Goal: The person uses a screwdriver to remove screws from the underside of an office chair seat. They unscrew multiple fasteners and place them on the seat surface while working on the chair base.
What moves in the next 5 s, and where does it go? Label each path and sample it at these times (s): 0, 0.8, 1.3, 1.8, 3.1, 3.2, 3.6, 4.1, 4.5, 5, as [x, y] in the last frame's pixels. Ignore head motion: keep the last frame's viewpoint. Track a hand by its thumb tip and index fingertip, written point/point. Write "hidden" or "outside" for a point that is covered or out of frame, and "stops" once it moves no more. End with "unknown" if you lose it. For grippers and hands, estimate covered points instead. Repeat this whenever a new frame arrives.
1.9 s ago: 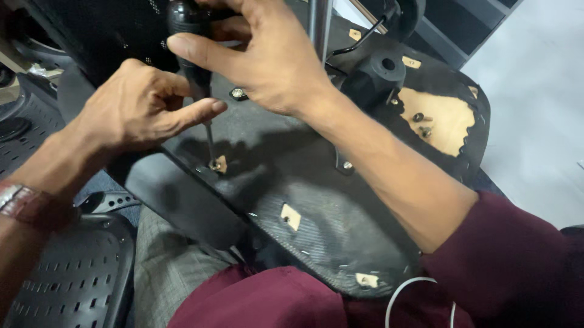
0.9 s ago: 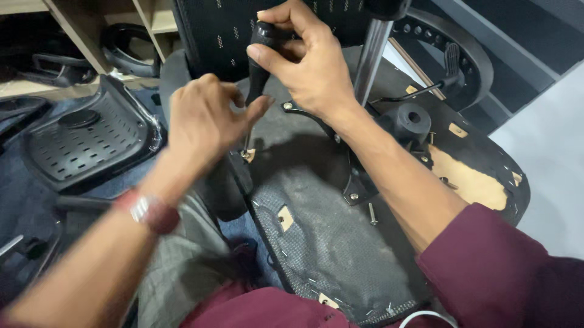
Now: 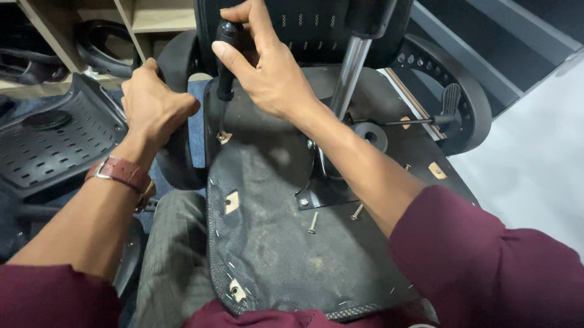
black-handled screwdriver: [225, 80] [229, 87] [247, 88] [258, 85] [252, 77] [252, 77] [251, 72] [261, 75] [255, 76] [255, 79]
black office chair: [324, 173] [339, 181] [334, 182] [347, 187] [345, 180] stops
left hand: [185, 101]/[164, 88] [196, 111]/[184, 96] [209, 112]/[188, 66] [234, 98]/[223, 59] [251, 96]/[259, 82] [260, 92]/[260, 90] [260, 98]/[240, 89] [264, 93]/[260, 92] [265, 96]/[263, 82] [262, 97]/[252, 103]
right hand: [220, 51]/[231, 18] [212, 74]/[226, 26] [233, 74]/[252, 27] [248, 61]/[266, 12] [251, 54]/[252, 12] [249, 64]/[253, 29] [254, 58]/[255, 16] [256, 52]/[259, 21] [250, 51]/[250, 20] [245, 69]/[253, 20]

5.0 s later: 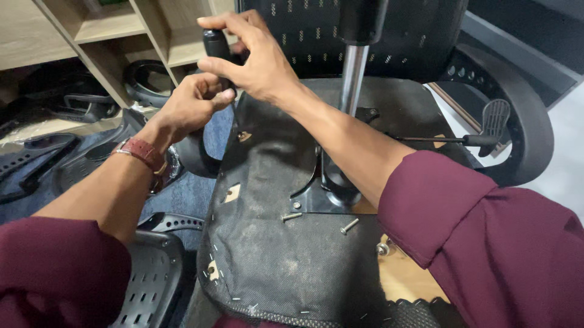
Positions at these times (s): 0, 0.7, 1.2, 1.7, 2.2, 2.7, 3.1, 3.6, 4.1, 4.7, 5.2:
left hand: [239, 96]/[231, 102] [232, 99]/[220, 88] [237, 104]/[219, 92] [238, 97]/[225, 81] [233, 97]/[231, 84] [236, 101]/[232, 96] [238, 103]/[217, 95] [239, 105]/[221, 96] [238, 101]/[219, 91] [231, 94]/[235, 87] [236, 99]/[212, 107]
right hand: [206, 66]/[206, 24] [209, 57]/[209, 28] [206, 61]/[215, 32] [215, 59]/[222, 23] [216, 53]/[215, 18] [207, 67]/[205, 33] [207, 73]/[207, 39] [202, 73]/[210, 36] [212, 64]/[217, 32] [211, 57]/[201, 16] [205, 64]/[214, 25]

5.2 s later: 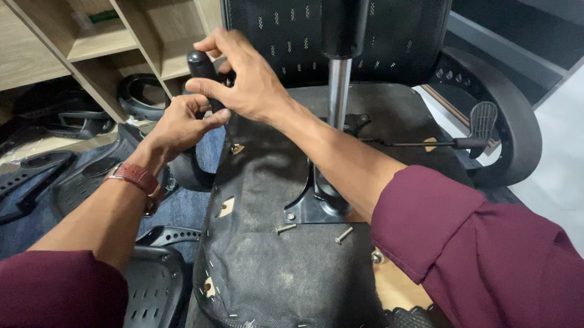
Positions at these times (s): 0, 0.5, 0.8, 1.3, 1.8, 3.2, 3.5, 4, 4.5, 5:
left hand: [227, 115]/[204, 124] [230, 114]/[218, 117] [229, 113]/[202, 122] [220, 112]/[222, 112] [227, 109]/[215, 114] [221, 108]/[221, 112] [222, 111]/[213, 102] [219, 110]/[214, 95] [224, 110]/[218, 92] [224, 110]/[219, 103]
right hand: [193, 86]/[200, 47] [200, 73]/[193, 35] [199, 83]/[203, 47] [201, 81]/[203, 44] [198, 79]/[197, 40] [202, 82]/[188, 45] [199, 87]/[183, 45] [202, 91]/[184, 42] stops

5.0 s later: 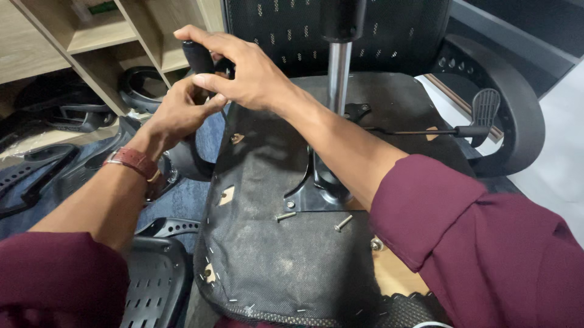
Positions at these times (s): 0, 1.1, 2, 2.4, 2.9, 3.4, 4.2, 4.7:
left hand: [225, 101]/[221, 93] [224, 104]/[229, 102] [227, 101]/[209, 101] [230, 101]/[230, 97] [217, 98]/[223, 89] [226, 96]/[216, 86] [229, 102]/[232, 100] [221, 96]/[225, 98]
right hand: [202, 83]/[181, 29] [202, 74]/[188, 39] [204, 68]/[195, 34] [203, 67]/[203, 35] [193, 75]/[193, 29] [193, 70]/[194, 29] [195, 60]/[181, 41] [188, 70]/[179, 45]

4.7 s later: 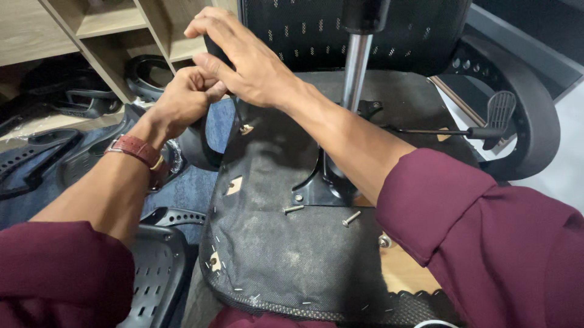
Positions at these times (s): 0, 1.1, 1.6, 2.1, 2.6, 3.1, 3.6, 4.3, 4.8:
black-handled screwdriver: [228, 80] [226, 67] stops
left hand: [230, 87]/[234, 89] [227, 92]/[221, 86] [226, 91]/[227, 92] [231, 91]/[228, 89] [231, 89]/[224, 86] [230, 91]/[226, 87] [231, 96]/[224, 89] [230, 95]/[227, 71] [226, 95]/[214, 91]
right hand: [199, 59]/[192, 32] [197, 63]/[189, 41] [199, 65]/[189, 33] [198, 68]/[186, 33] [197, 68]/[183, 34] [204, 67]/[197, 46] [197, 74]/[195, 55] [199, 75]/[195, 47] [202, 83]/[196, 50]

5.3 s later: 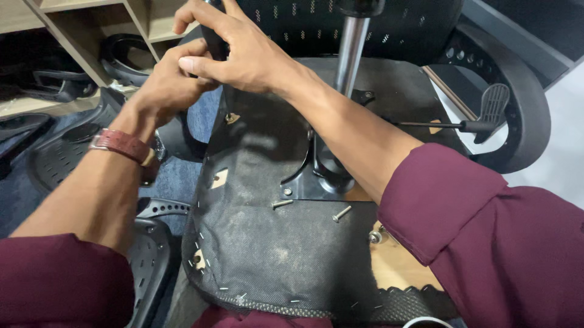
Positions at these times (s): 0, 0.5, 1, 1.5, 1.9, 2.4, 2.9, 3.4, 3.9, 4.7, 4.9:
black-handled screwdriver: [219, 51] [218, 51] [211, 50] [214, 51] [211, 55] [213, 58] [216, 56] [212, 53] [202, 60] [203, 58] [203, 65]
left hand: [222, 76]/[212, 71] [223, 80]/[220, 77] [219, 77]/[214, 71] [222, 80]/[225, 68] [212, 78]/[211, 63] [205, 81]/[202, 73] [211, 74]/[198, 75] [227, 78]/[212, 78] [234, 81]/[228, 75] [232, 82]/[224, 93] [235, 84]/[222, 97]
right hand: [192, 69]/[185, 31] [191, 67]/[187, 34] [183, 74]/[171, 31] [185, 72]/[172, 39] [185, 74]/[172, 46] [185, 81]/[168, 45] [192, 76]/[177, 51] [172, 2]/outside [164, 27]/[199, 19] [171, 22]/[196, 14] [179, 51]/[183, 41]

